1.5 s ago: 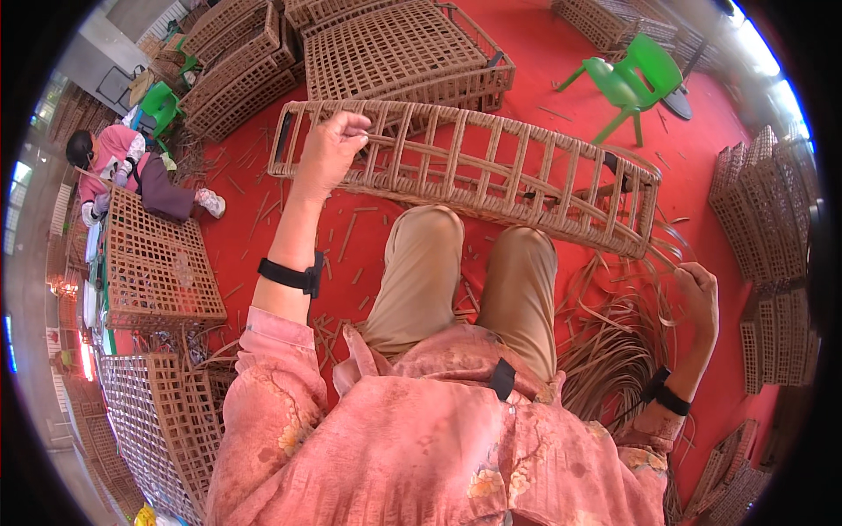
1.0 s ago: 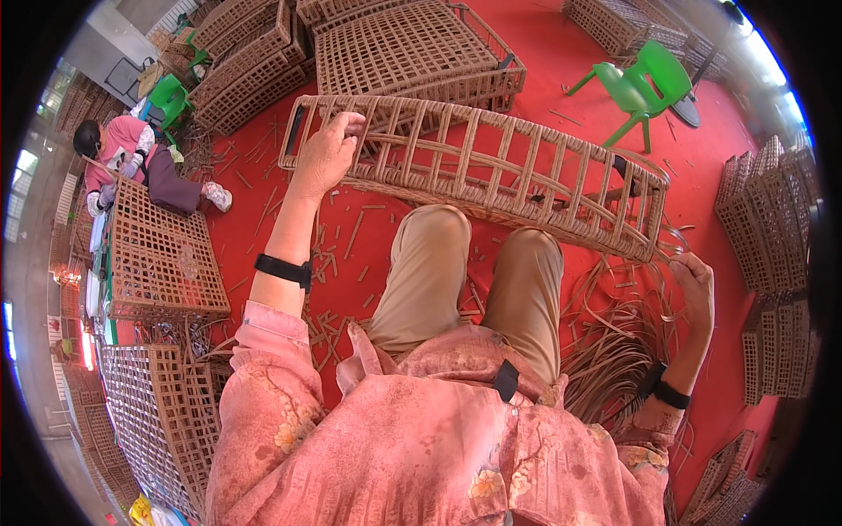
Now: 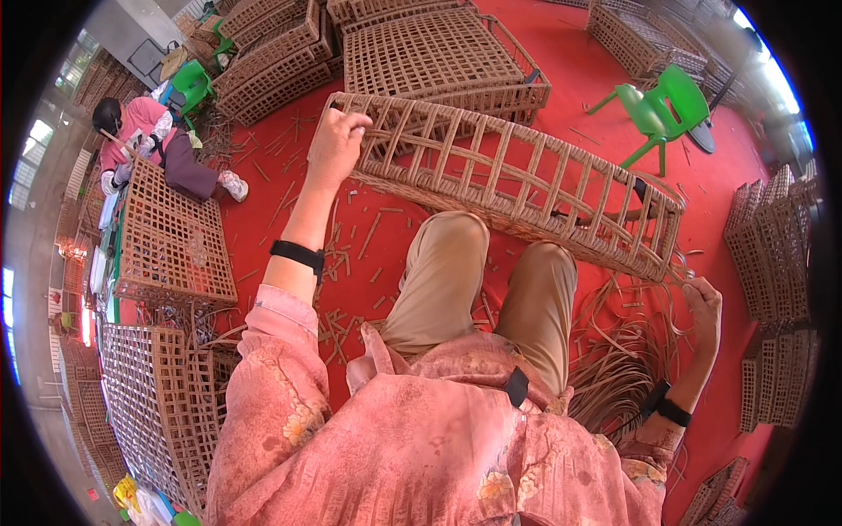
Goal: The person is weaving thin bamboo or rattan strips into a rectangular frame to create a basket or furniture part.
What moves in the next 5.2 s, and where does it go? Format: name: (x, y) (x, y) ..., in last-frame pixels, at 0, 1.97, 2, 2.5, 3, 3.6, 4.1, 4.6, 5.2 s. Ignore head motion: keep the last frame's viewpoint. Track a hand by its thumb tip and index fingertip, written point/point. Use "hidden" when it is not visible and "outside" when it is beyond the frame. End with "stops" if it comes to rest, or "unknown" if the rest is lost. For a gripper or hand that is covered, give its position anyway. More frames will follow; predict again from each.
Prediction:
woven rattan basket frame: (507, 171) (360, 171) (360, 171) (423, 162) (427, 155) (490, 165) (499, 172) (506, 179) (499, 171)
long rattan strip: (507, 171) (244, 108) (252, 106) (360, 126) (346, 135) (286, 136) (489, 179) (488, 182) (447, 165)
left hand: (359, 130)/(365, 120) (211, 106)/(204, 101) (226, 105)/(218, 100) (339, 133)/(326, 122) (328, 134)/(317, 127) (253, 128)/(260, 127) (260, 125)/(256, 128) (539, 241)/(543, 210) (536, 235)/(528, 191)
right hand: (686, 285)/(684, 288) (269, 102)/(277, 109) (276, 101)/(287, 110) (375, 120)/(384, 125) (358, 132)/(371, 139) (302, 148)/(325, 142) (577, 266)/(600, 238) (576, 257)/(593, 235) (559, 237)/(570, 202)

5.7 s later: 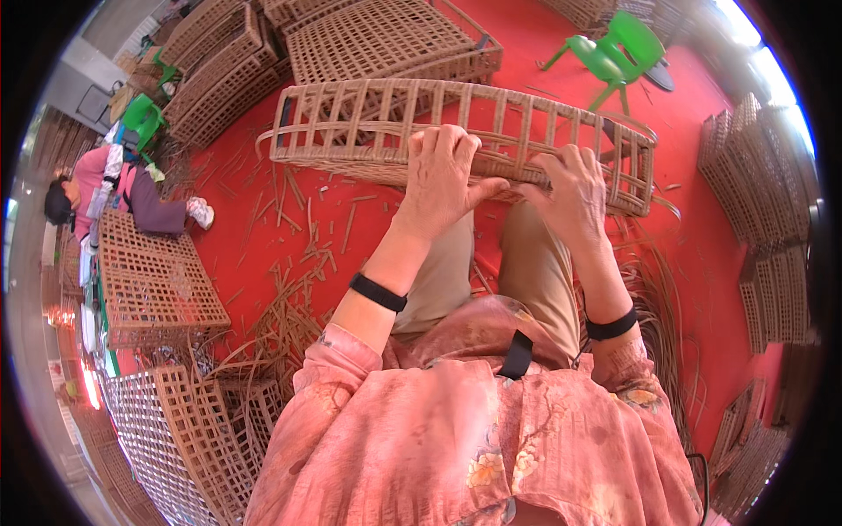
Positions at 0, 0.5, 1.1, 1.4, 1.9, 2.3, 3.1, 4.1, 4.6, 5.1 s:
woven rattan basket frame: (467, 134) (457, 134) (451, 134) (448, 130) (449, 132) (468, 132) (494, 139) (493, 141) (483, 139) (471, 135)
long rattan strip: (487, 142) (459, 139) (449, 149) (443, 150) (449, 153) (446, 151) (503, 160) (501, 160) (466, 157) (462, 157)
left hand: (511, 190)/(478, 147) (456, 161)/(419, 135) (397, 159)/(369, 132) (345, 134)/(322, 144) (299, 135)/(284, 147) (265, 137)/(267, 134) (462, 140)/(456, 129) (590, 210)/(600, 190) (535, 191)/(553, 164) (533, 197)/(549, 174)
right hand: (531, 191)/(540, 159) (531, 193)/(544, 157) (533, 192)/(543, 161) (532, 193)/(544, 163) (533, 193)/(543, 164) (482, 178)/(478, 154) (610, 211)/(622, 189) (624, 216)/(634, 205) (561, 197)/(566, 170) (558, 201)/(562, 178)

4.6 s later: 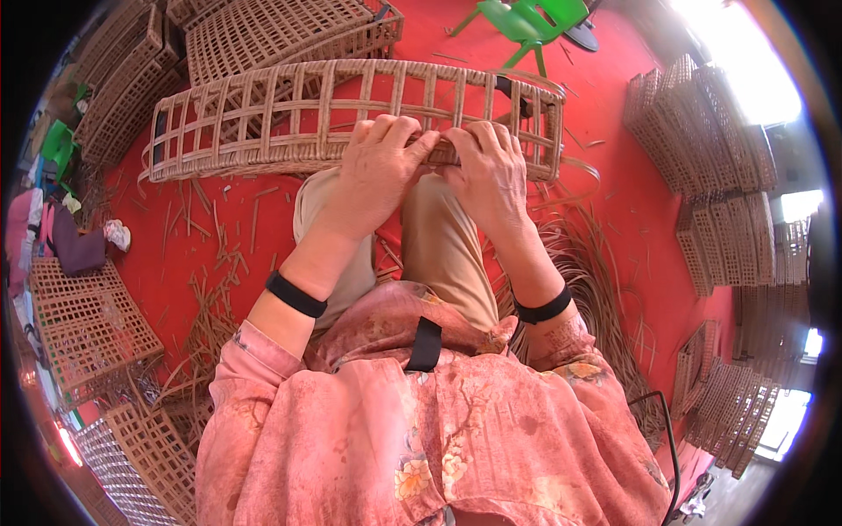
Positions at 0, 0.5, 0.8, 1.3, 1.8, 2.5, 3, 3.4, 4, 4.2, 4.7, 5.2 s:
woven rattan basket frame: (355, 116) (352, 113) (356, 110) (352, 111) (346, 101) (336, 98) (324, 105) (326, 106) (334, 117) (330, 107) (313, 117) (300, 114)
long rattan strip: (335, 139) (332, 140) (359, 141) (356, 145) (295, 139) (335, 105) (278, 135) (255, 155) (327, 128) (333, 122) (322, 132) (311, 131)
left hand: (419, 165)/(435, 133) (418, 172)/(431, 145) (353, 169)/(350, 131) (353, 167)/(347, 141) (288, 162)/(290, 134) (317, 137)/(321, 109) (245, 184)/(231, 158) (238, 188)/(215, 161) (188, 224)/(175, 201) (162, 227)/(151, 209) (146, 249)/(134, 233) (137, 230)/(121, 214)
right hand: (451, 167)/(452, 136) (447, 172)/(447, 147) (386, 161)/(382, 129) (382, 163)/(375, 143) (315, 154)/(305, 138) (366, 122)/(342, 93) (324, 137)/(309, 98) (290, 162)/(269, 135) (226, 198)/(217, 180) (198, 211)/(192, 190) (175, 250)/(170, 218) (157, 252)/(151, 221)

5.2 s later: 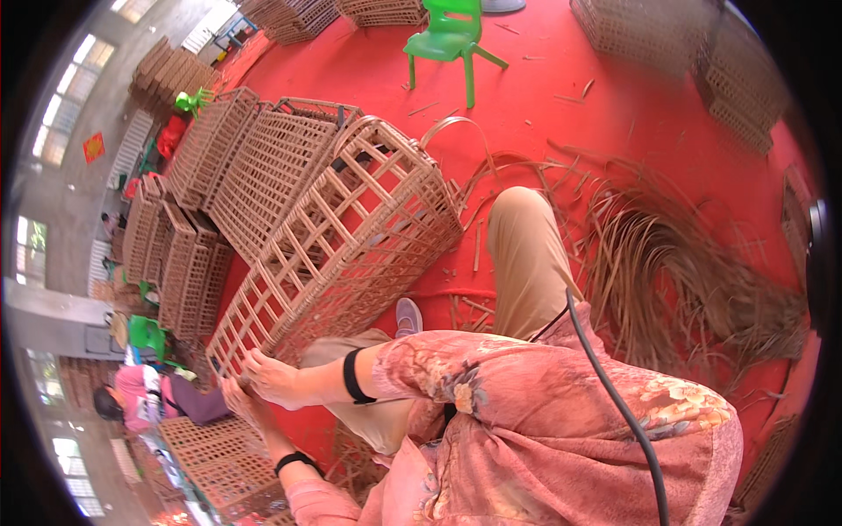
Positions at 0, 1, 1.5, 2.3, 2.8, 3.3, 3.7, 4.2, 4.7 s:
woven rattan basket frame: (329, 243) (351, 298) (347, 299) (347, 291) (360, 291) stops
long rattan strip: (342, 254) (515, 230) (506, 243) (588, 188) (625, 238) (584, 239) (569, 248) (601, 248) (495, 297)
left hand: (249, 382)/(231, 376) (246, 401)/(229, 393) (244, 394)/(223, 380) (232, 366)/(217, 357) (484, 346)/(462, 310) (456, 362)/(465, 359) (430, 328)/(434, 328) (507, 316)/(504, 310) (461, 311)/(459, 310)
right hand: (269, 393)/(255, 374) (479, 235)/(462, 232) (461, 238)/(457, 228) (720, 106)/(720, 106) (521, 292)/(502, 279) (618, 198)/(605, 176) (631, 196)/(623, 173) (532, 314)/(512, 263) (523, 289)/(529, 282)

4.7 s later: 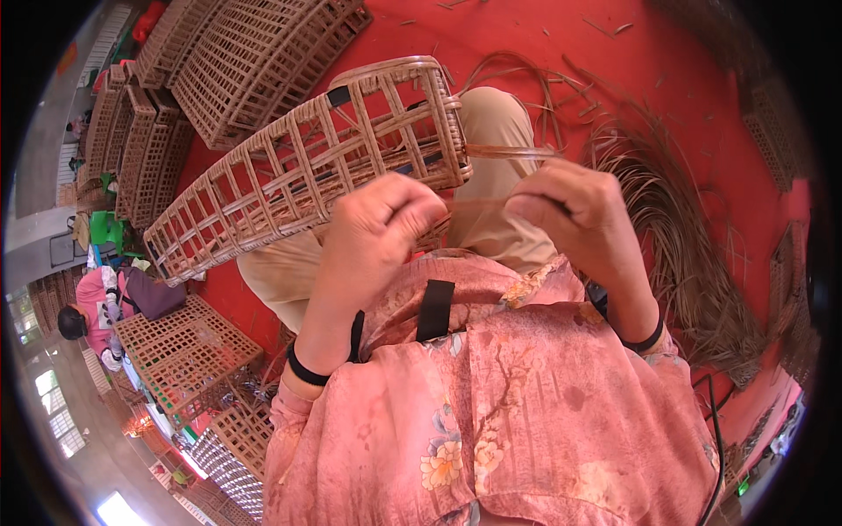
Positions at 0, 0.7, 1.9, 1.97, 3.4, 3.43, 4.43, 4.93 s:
woven rattan basket frame: (313, 168) (313, 168) (292, 176) (292, 176) (286, 186) (285, 184) (282, 179) (265, 179)
long rattan strip: (480, 204) (460, 162) (457, 152) (453, 154) (332, 183) (330, 182) (307, 188) (193, 241)
left hand: (432, 212)/(429, 209) (401, 164)/(398, 154) (309, 199)/(305, 186) (304, 201)/(299, 189) (248, 221)/(239, 212) (246, 222)/(236, 213) (224, 226)/(214, 214) (162, 260)/(157, 259)
right hand: (520, 205)/(527, 198) (506, 163)/(520, 160) (491, 148)/(498, 140) (485, 147)/(491, 138) (465, 136)/(474, 128) (469, 135)/(477, 127) (457, 131)/(462, 123) (289, 195)/(283, 162)

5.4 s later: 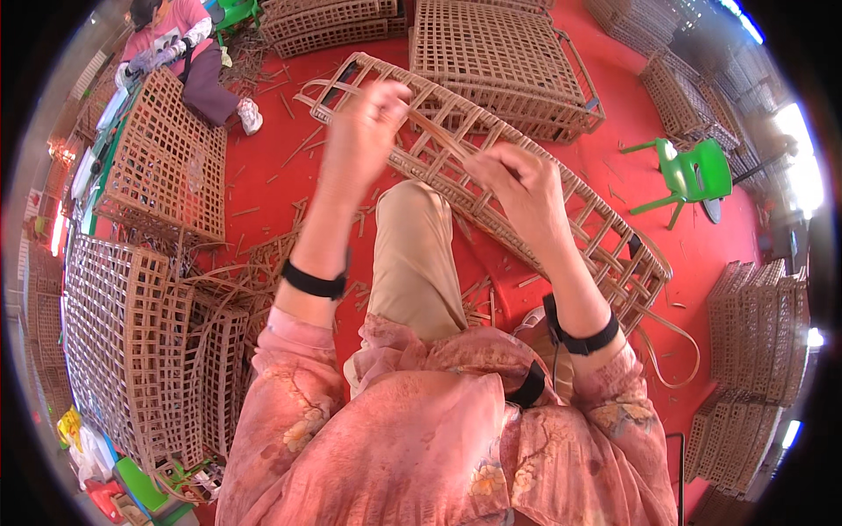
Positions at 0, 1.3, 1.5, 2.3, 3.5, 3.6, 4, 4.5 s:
woven rattan basket frame: (507, 178) (492, 167) (495, 167) (490, 168) (493, 171) (492, 169) (485, 171) (507, 201)
long rattan strip: (441, 135) (409, 133) (413, 133) (395, 125) (395, 128) (393, 125) (301, 74) hidden
left hand: (403, 106)/(405, 95) (377, 115)/(378, 108) (375, 114)/(377, 104) (355, 107)/(352, 103) (351, 97)/(338, 89) (348, 92)/(340, 87) (256, 49)/(253, 46) (336, 89)/(334, 79)
right hand: (475, 165)/(471, 161) (435, 142)/(448, 157) (439, 141)/(446, 152) (436, 154)/(434, 140) (429, 181)/(427, 144) (439, 203)/(437, 163) (470, 235)/(463, 208) (463, 240)/(465, 204)

